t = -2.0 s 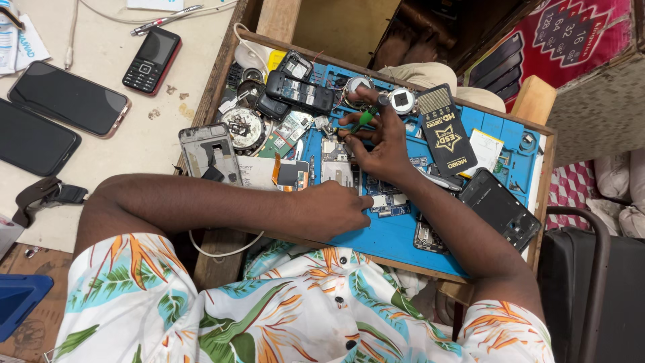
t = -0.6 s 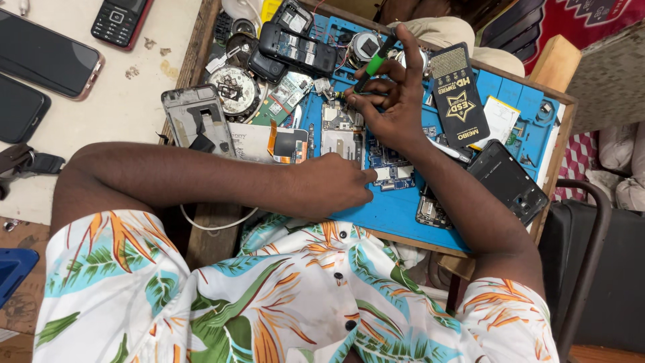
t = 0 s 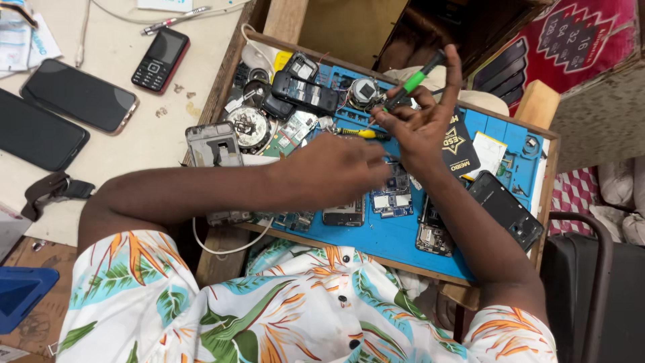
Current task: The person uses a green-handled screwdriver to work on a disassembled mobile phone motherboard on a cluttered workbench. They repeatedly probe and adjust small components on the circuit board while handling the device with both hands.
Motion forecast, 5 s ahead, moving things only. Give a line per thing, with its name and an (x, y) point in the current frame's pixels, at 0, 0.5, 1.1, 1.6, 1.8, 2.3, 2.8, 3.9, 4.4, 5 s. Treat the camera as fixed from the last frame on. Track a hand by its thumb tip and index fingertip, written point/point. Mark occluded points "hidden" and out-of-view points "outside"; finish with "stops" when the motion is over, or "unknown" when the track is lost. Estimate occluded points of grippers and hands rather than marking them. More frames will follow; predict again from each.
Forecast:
green-handled screwdriver: (413, 83) (431, 84) (411, 90) (369, 115) (363, 119) (352, 119) (351, 118) (340, 138) (336, 147) (338, 147)
left hand: (363, 190)/(368, 176) (379, 151)/(366, 139) (316, 140)/(306, 135) (319, 141)/(308, 136) (318, 144)/(306, 138) (320, 149)/(316, 139) (320, 149)/(315, 139) stops
right hand: (380, 111)/(449, 54) (393, 123)/(475, 55) (388, 117)/(447, 72) (354, 142)/(397, 94) (349, 143)/(388, 97) (340, 144)/(370, 95) (340, 143)/(369, 92) (335, 151)/(349, 127) (333, 169)/(346, 142) (331, 159)/(343, 141)

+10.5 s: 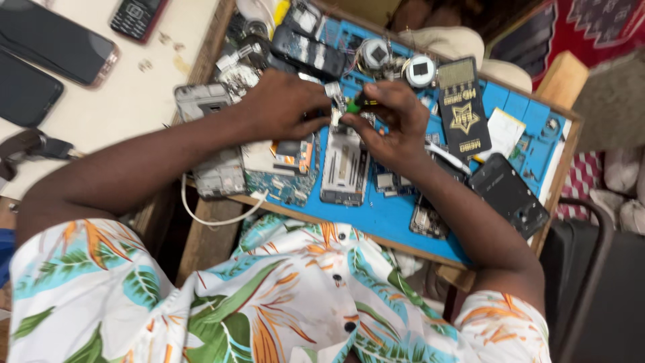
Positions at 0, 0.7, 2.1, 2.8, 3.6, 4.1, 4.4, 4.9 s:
green-handled screwdriver: (354, 106) (371, 97) (377, 89) (383, 86) (370, 98) (364, 98) (362, 99) (342, 118)
left hand: (324, 124)/(320, 114) (326, 140)/(328, 121) (332, 136)/(328, 125) (328, 136)/(325, 126) (324, 134)/(321, 125) (320, 133)/(321, 125) stops
right hand: (348, 121)/(365, 89) (360, 114)/(397, 78) (367, 102)/(403, 64) (371, 98)/(409, 60) (360, 111)/(393, 75) (355, 113)/(386, 77) (349, 113)/(379, 77) (341, 131)/(355, 109)

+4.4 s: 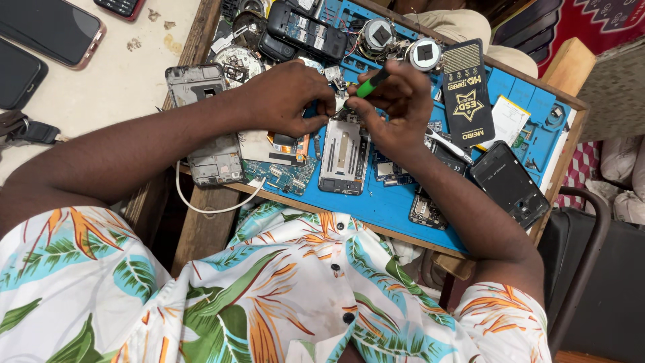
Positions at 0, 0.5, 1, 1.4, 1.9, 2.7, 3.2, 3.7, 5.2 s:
green-handled screwdriver: (366, 89) (345, 108) (348, 104) (349, 103) (349, 104) (350, 103) (347, 109) (347, 104) (433, 92)
right hand: (351, 103)/(384, 66) (343, 122)/(359, 99) (345, 119)/(360, 92) (345, 119)/(363, 92) (343, 122)/(362, 96) (346, 120)/(364, 92) (344, 121)/(359, 91) (342, 122)/(363, 89) (417, 105)/(469, 71)

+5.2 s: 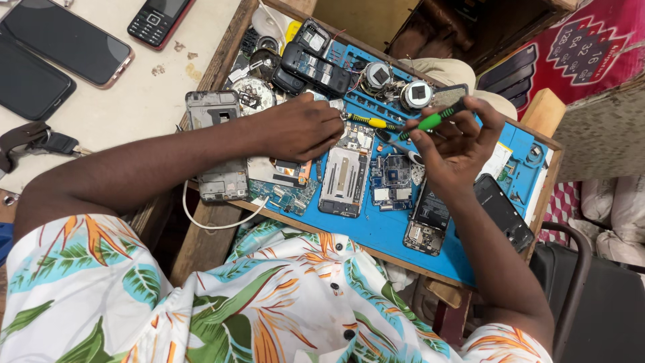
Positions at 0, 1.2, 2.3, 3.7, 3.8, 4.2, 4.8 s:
green-handled screwdriver: (430, 122) (427, 127) (422, 129) (414, 132) (413, 133) (412, 132) (391, 148)
left hand: (335, 144)/(330, 133) (325, 153)/(321, 141) (316, 157)/(314, 144) (335, 154)/(336, 135) (335, 154)/(335, 136) stops
right hand: (416, 133)/(464, 105) (416, 133)/(459, 108) (410, 138)/(456, 113) (404, 144)/(446, 120) (404, 144)/(445, 121) (402, 144)/(443, 120) (376, 157)/(404, 141)

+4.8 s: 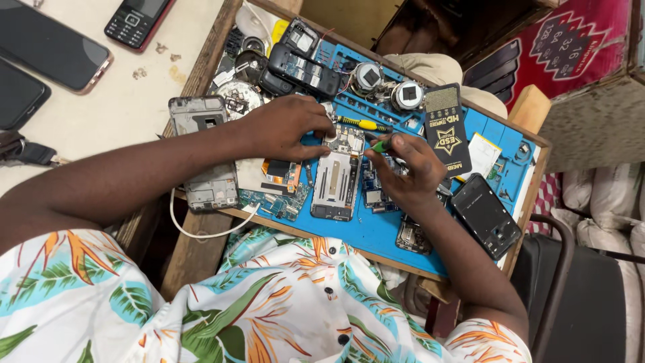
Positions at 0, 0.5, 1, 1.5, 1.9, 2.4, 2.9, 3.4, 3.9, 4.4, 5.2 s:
green-handled screwdriver: (381, 146) (382, 142) (385, 145) (388, 143) (390, 132) (385, 140) (383, 142) (383, 140) (389, 137) (385, 139) (405, 135)
left hand: (325, 154)/(325, 138) (326, 155)/(326, 138) (326, 155)/(326, 136) (326, 156)/(326, 137) (326, 151)/(327, 132) (327, 154)/(327, 136) (326, 156)/(326, 137) (326, 154)/(326, 136) (326, 154)/(326, 136) (326, 156)/(326, 137) (343, 175)/(346, 149)
right hand: (366, 155)/(395, 141) (378, 152)/(396, 134) (386, 152)/(402, 134) (381, 157)/(408, 136) (381, 151)/(407, 127) (380, 154)/(403, 130) (374, 155)/(398, 135) (377, 156)/(399, 134) (380, 149)/(409, 125) (376, 154)/(401, 129) (389, 150)/(450, 117)

